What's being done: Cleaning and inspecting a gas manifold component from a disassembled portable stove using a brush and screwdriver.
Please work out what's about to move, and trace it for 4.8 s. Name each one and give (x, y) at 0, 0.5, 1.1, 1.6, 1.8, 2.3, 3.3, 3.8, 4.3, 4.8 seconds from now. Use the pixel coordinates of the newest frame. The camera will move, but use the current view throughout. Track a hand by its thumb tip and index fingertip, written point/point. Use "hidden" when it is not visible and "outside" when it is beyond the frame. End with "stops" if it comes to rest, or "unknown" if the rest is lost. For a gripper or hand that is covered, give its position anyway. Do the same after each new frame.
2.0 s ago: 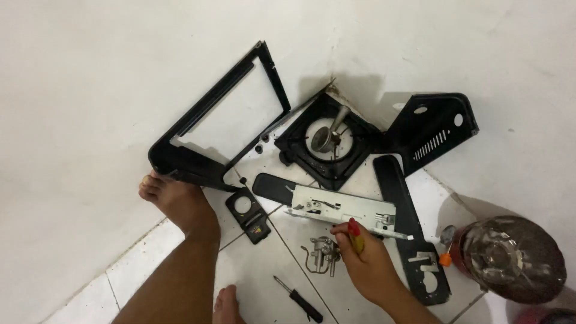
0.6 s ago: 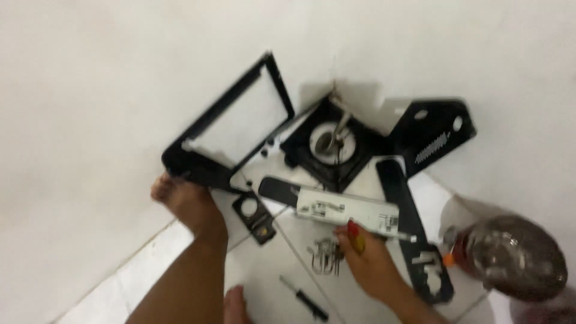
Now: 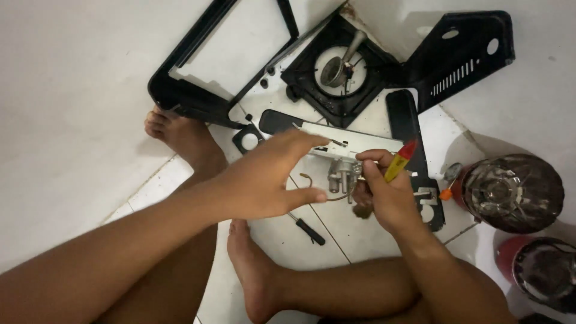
yellow paintbrush with red tip: (387, 176) (394, 177) (382, 181) (386, 172) (381, 173) (394, 174) (392, 165) (397, 166) (387, 173) (377, 186)
silver gas manifold valve with copper tube: (343, 175) (319, 171) (317, 167) (322, 170) (334, 176) (344, 157) (361, 171) (361, 168) (355, 181) (347, 202)
left hand: (324, 201)/(324, 141) (315, 192)/(315, 156) (316, 185)/(302, 168) (319, 189)/(306, 169) (330, 203)/(324, 183) (325, 164)/(326, 139) (323, 169)/(343, 173) (332, 174)/(339, 172) (328, 167)/(323, 155) (328, 169)/(324, 157)
right hand: (368, 162)/(358, 158) (398, 159)/(363, 152) (364, 175)/(355, 170) (372, 160)/(361, 154) (359, 177)/(360, 169) (367, 164)/(376, 165) (362, 191)/(386, 154) (358, 187)/(389, 153) (358, 212)/(378, 168) (355, 231)/(364, 186)

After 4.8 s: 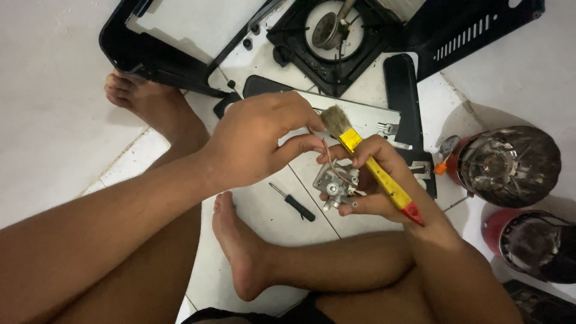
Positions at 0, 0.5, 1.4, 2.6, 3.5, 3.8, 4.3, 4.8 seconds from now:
yellow paintbrush with red tip: (372, 165) (384, 149) (398, 140) (395, 142) (372, 143) (374, 150) (375, 158) (377, 151)
silver gas manifold valve with copper tube: (337, 184) (345, 160) (359, 143) (357, 148) (345, 143) (345, 155) (340, 159) (329, 144)
left hand: (317, 144)/(313, 130) (304, 156)/(331, 111) (298, 150)/(325, 113) (323, 161)/(351, 142) (312, 132)/(313, 129) (328, 143)/(323, 133) (326, 182)/(334, 140) (320, 165)/(313, 141)
right hand: (345, 213)/(358, 165) (350, 189)/(370, 143) (357, 171)/(387, 129) (358, 173)/(381, 128) (371, 143)/(345, 121) (364, 135)/(327, 146) (363, 135)/(325, 156) (361, 136)/(338, 132)

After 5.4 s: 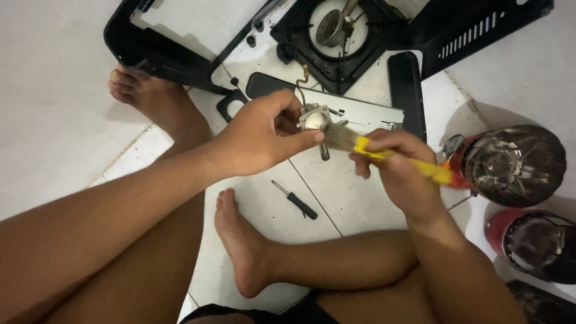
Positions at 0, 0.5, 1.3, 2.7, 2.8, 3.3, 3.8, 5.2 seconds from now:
yellow paintbrush with red tip: (396, 160) (400, 142) (396, 165) (387, 175) (389, 175) (378, 178) (375, 172) (385, 156)
silver gas manifold valve with copper tube: (314, 121) (310, 118) (321, 132) (326, 160) (324, 161) (313, 170) (308, 173) (328, 129)
left hand: (316, 140)/(300, 125) (313, 132)/(297, 123) (322, 136)/(313, 140) (334, 124)/(324, 163) (334, 124)/(322, 163) (328, 141)/(304, 174) (318, 147)/(300, 175) (323, 122)/(315, 146)
right hand: (387, 159)/(372, 149) (396, 136)/(382, 131) (365, 154)/(352, 123) (350, 166)/(353, 155) (353, 164)/(354, 155) (347, 167)/(341, 167) (341, 161)/(340, 160) (369, 139)/(351, 128)

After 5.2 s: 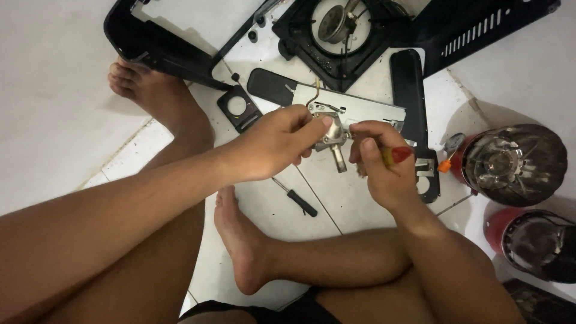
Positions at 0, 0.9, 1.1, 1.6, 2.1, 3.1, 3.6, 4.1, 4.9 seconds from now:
yellow paintbrush with red tip: (385, 157) (389, 146) (382, 156) (391, 158) (368, 169) (386, 157) (377, 159) (367, 163) (331, 176)
silver gas manifold valve with copper tube: (328, 130) (314, 110) (313, 113) (308, 132) (316, 153) (352, 130) (347, 134) (334, 143) (275, 155)
left hand: (323, 123)/(315, 147) (312, 114)/(305, 109) (308, 112)/(302, 120) (306, 113)/(298, 142) (320, 134)/(308, 158) (313, 120)/(314, 108) (328, 177)/(339, 105) (329, 182)/(340, 120) (279, 178)/(265, 145)
right hand: (369, 140)/(351, 129) (398, 138)/(380, 127) (391, 143)/(368, 140) (373, 133)/(364, 112) (334, 160)/(333, 149) (369, 141)/(370, 129) (367, 147)/(359, 128) (350, 155)/(346, 136) (336, 181)/(327, 168)

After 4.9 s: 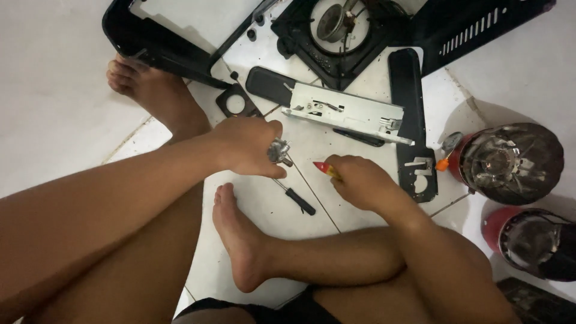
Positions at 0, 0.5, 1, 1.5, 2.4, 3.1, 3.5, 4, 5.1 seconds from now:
yellow paintbrush with red tip: (334, 174) (345, 171) stops
silver gas manifold valve with copper tube: (278, 152) (275, 152) (285, 153) (289, 146) hidden hidden hidden (290, 135) (290, 135)
bent silver sheet-metal plate: (346, 111) (346, 111) (349, 111) (347, 98) (350, 100) (361, 102) (360, 96) (327, 105) (337, 90)
left hand: (282, 175)/(269, 143) (279, 173)/(264, 142) (286, 174)/(274, 146) (296, 162)/(280, 143) (248, 49)/(274, 85) (259, 85)/(273, 99) (256, 73)/(301, 93) (263, 79)/(297, 117) (296, 94)/(290, 21)
right hand: (338, 179)/(329, 166) (341, 146)/(338, 128) (359, 137)/(358, 126) (364, 125)/(354, 117) (374, 126)/(358, 126) (383, 124)/(369, 125) (388, 131)/(371, 119) (348, 142)/(348, 126) (368, 130)/(367, 110)

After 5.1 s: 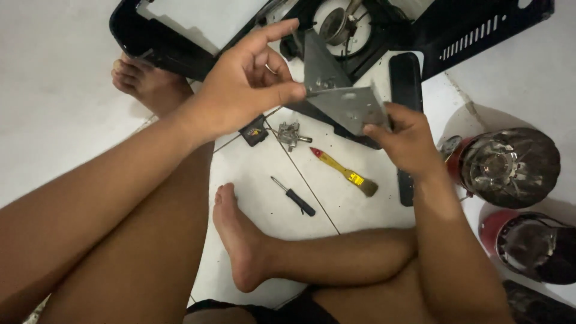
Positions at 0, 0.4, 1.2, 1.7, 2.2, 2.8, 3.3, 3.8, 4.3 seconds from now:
bent silver sheet-metal plate: (340, 92) (332, 94) (351, 111) (360, 113) (349, 108) (360, 115) (374, 117) (367, 112) (367, 116)
left hand: (299, 96)/(293, 24) (288, 113)/(282, 31) (329, 130)/(337, 52) (319, 130)/(343, 81) (317, 113)/(335, 87) (335, 118)/(348, 80) (358, 103)/(366, 94) (368, 31)/(359, 22) (368, 77)/(377, 50)
right hand: (368, 132)/(368, 112) (361, 137)/(365, 119) (361, 129)/(365, 120) (364, 131)/(371, 117) (354, 133)/(356, 128) (360, 146)/(359, 133) (366, 139)/(368, 130) (368, 141)/(367, 135) (367, 138)/(367, 135)

